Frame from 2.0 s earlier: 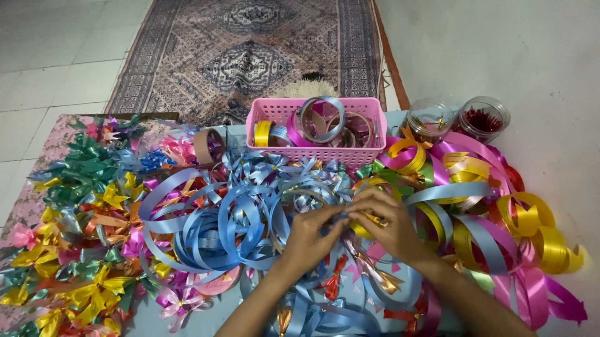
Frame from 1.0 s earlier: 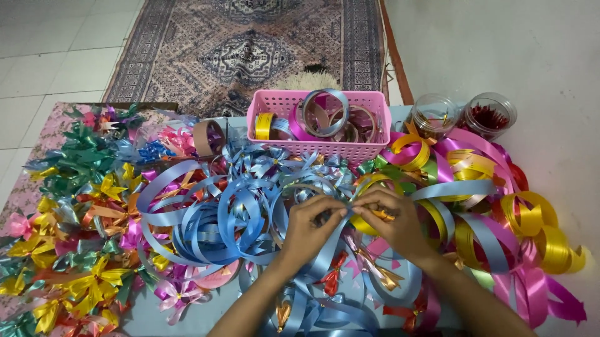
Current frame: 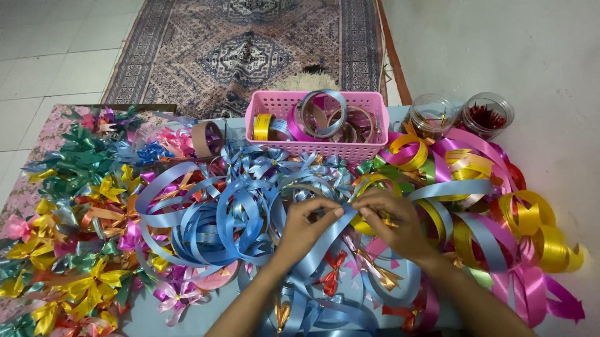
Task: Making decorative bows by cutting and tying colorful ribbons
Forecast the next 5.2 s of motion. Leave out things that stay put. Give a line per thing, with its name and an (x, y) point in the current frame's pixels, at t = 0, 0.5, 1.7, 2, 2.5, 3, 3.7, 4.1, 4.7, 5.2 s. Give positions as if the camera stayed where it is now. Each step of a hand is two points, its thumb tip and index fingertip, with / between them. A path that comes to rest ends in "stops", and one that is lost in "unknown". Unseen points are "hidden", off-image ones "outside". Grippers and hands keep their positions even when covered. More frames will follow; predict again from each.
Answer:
orange-handled scissors: (384, 220) (384, 223) (380, 215) (379, 211) (354, 213) (345, 227) stops
light blue ribbon strip: (324, 242) (320, 248) (335, 230) (336, 226) (323, 224) (318, 224) stops
left hand: (341, 212)/(343, 211) (341, 220)/(343, 218) (350, 220)/(347, 218) (348, 216)/(346, 215) (330, 202)/(329, 201) (322, 199)/(322, 202) (328, 202)/(328, 207) stops
right hand: (359, 209)/(352, 206) (355, 219)/(351, 217) (352, 211)/(352, 206) (357, 206)/(360, 195) (352, 227)/(344, 192) (339, 244)/(338, 214) (340, 247)/(338, 213) (343, 245)/(339, 215) stops

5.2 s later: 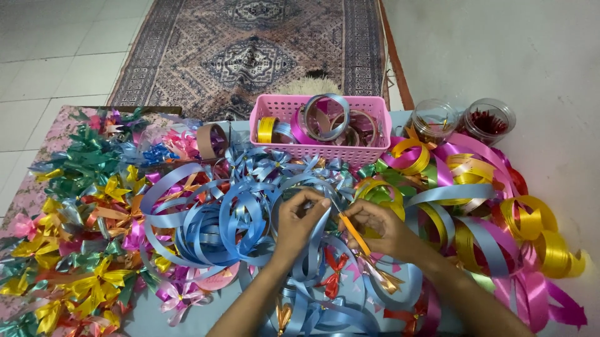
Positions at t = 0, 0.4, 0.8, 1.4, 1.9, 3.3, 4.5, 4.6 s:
orange-handled scissors: (350, 227) (348, 224) (355, 215) (401, 205) (415, 186) hidden hidden hidden
light blue ribbon strip: (319, 227) (320, 227) (321, 230) (287, 190) (261, 190) hidden hidden hidden
light blue ribbon strip: (452, 192) (452, 192) (452, 192) (452, 192) (431, 197) (427, 196) (350, 218) (341, 215)
left hand: (329, 202)/(327, 204) (331, 204)/(329, 208) (329, 205)/(328, 208) (286, 182)/(282, 172) (266, 185)/(250, 158) (362, 235)/(365, 218) (348, 231)/(361, 203) (337, 211)/(348, 200)
right hand: (346, 247)/(340, 219) (345, 245)/(341, 215) (345, 238)/(346, 200) (393, 194)/(384, 169) (424, 192)/(422, 178) (436, 207)/(440, 192) (367, 237)/(358, 227) (364, 237)/(358, 229)

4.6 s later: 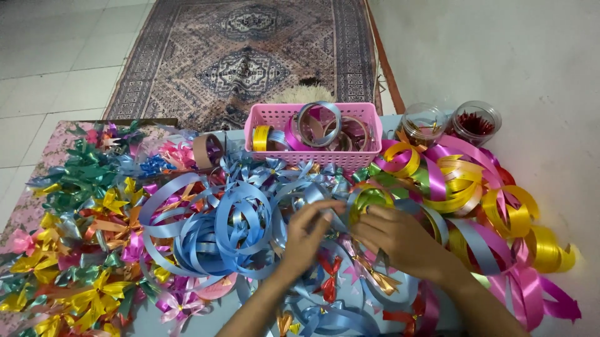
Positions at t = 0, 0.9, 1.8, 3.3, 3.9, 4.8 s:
orange-handled scissors: hidden hidden (385, 210) (368, 196) stops
light blue ribbon strip: (336, 220) (304, 211) (308, 223) (334, 228) (334, 231) (319, 236)
left hand: (332, 216)/(343, 205) (267, 187)/(268, 158) (219, 181)/(248, 184) (326, 209)/(338, 219) (336, 212)/(334, 214) (329, 212)/(327, 208)
right hand: (360, 241)/(354, 232) (343, 246)/(350, 234) (361, 214)/(360, 210) (342, 197)/(337, 192) stops

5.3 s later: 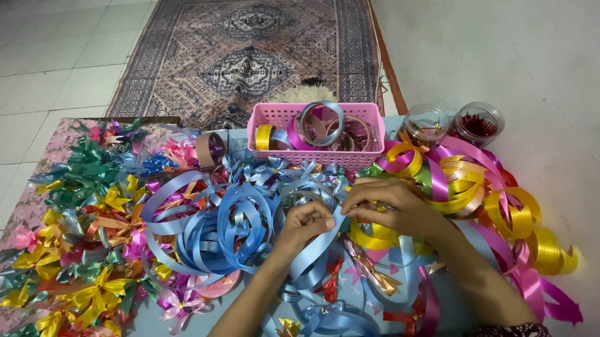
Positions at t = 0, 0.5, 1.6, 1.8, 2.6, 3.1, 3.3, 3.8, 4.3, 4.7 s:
orange-handled scissors: (377, 205) (376, 206) (366, 196) (364, 198) (360, 205) (339, 196) (341, 191) (346, 226) (343, 230) (342, 230)
light blue ribbon strip: (317, 245) (325, 246) (340, 215) (335, 208) (335, 245) (328, 239) (328, 231) (325, 209) stops
left hand: (331, 223)/(330, 220) (336, 221)/(335, 220) (340, 216)/(341, 219) (334, 210)/(335, 210) (349, 238)/(350, 236) (345, 225)/(344, 221) (337, 219)/(335, 216) (325, 206)/(323, 209) stops
right hand: (351, 213)/(341, 215) (349, 216)/(343, 218) (347, 205)/(346, 203) (348, 200)/(346, 188) (345, 185)/(340, 168) (348, 220)/(323, 174) (339, 208)/(331, 173) (339, 247)/(339, 212) (338, 247)/(337, 214) (337, 246)/(334, 219)

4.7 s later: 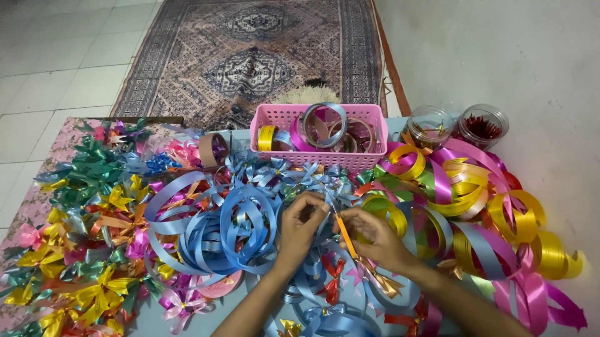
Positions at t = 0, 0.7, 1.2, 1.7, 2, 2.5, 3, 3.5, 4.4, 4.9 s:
orange-handled scissors: (344, 230) (344, 230) (350, 230) (350, 229) (369, 209) (395, 195) (394, 196) (390, 218) (362, 246) (378, 249)
light blue ribbon strip: (327, 212) (327, 213) (331, 220) (332, 220) (317, 217) (273, 199) hidden hidden hidden hidden
light blue ribbon strip: hidden hidden hidden hidden hidden hidden hidden (371, 234) (303, 212) (311, 217)
left hand: (330, 206)/(328, 212) (328, 207)/(328, 211) (335, 214)/(332, 218) (337, 215)/(334, 219) (317, 206)/(316, 202) (285, 195)/(262, 154) (343, 241)/(362, 219) (340, 227)/(340, 217) (292, 190)/(277, 163) (281, 189)/(268, 160)
right hand: (338, 246)/(336, 219) (340, 246)/(337, 219) (344, 249)/(339, 218) (341, 246)/(340, 216) (360, 228)/(357, 194) (383, 213)/(400, 174) (392, 215)/(380, 189) (407, 217)/(379, 228) (342, 254)/(342, 245) (376, 260)/(356, 264)

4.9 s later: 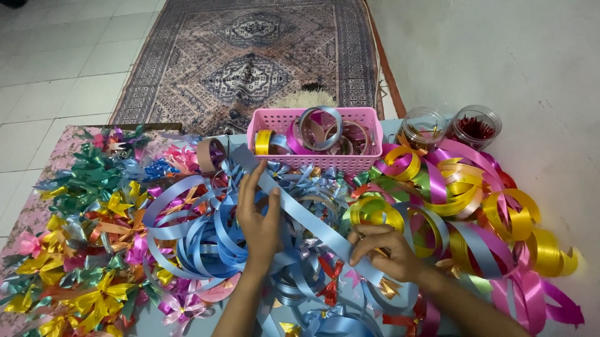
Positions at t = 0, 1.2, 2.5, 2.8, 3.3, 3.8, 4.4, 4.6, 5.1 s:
orange-handled scissors: (375, 249) (381, 212) (380, 220) (380, 221) (383, 229) (385, 230) (379, 223) (379, 223) (376, 216)
light blue ribbon strip: (307, 219) (353, 216) (334, 252) (332, 254) (326, 253) (326, 253) (346, 239) (346, 241) (341, 238)
left hand: (278, 191)/(265, 163) (348, 239)/(352, 232) (344, 229)/(347, 221) (344, 229)/(346, 222) (342, 232)/(343, 229) (342, 233)/(342, 230) (346, 232)/(346, 230) (347, 232)/(349, 230) (343, 227)/(343, 223)
right hand: (373, 261)/(354, 265) (364, 217)/(364, 196) (354, 226)/(356, 225) (354, 226)/(357, 225) (357, 229)/(351, 225) (357, 232)/(355, 231) (358, 228)/(363, 226) (357, 228)/(363, 224) (369, 215)/(368, 179)

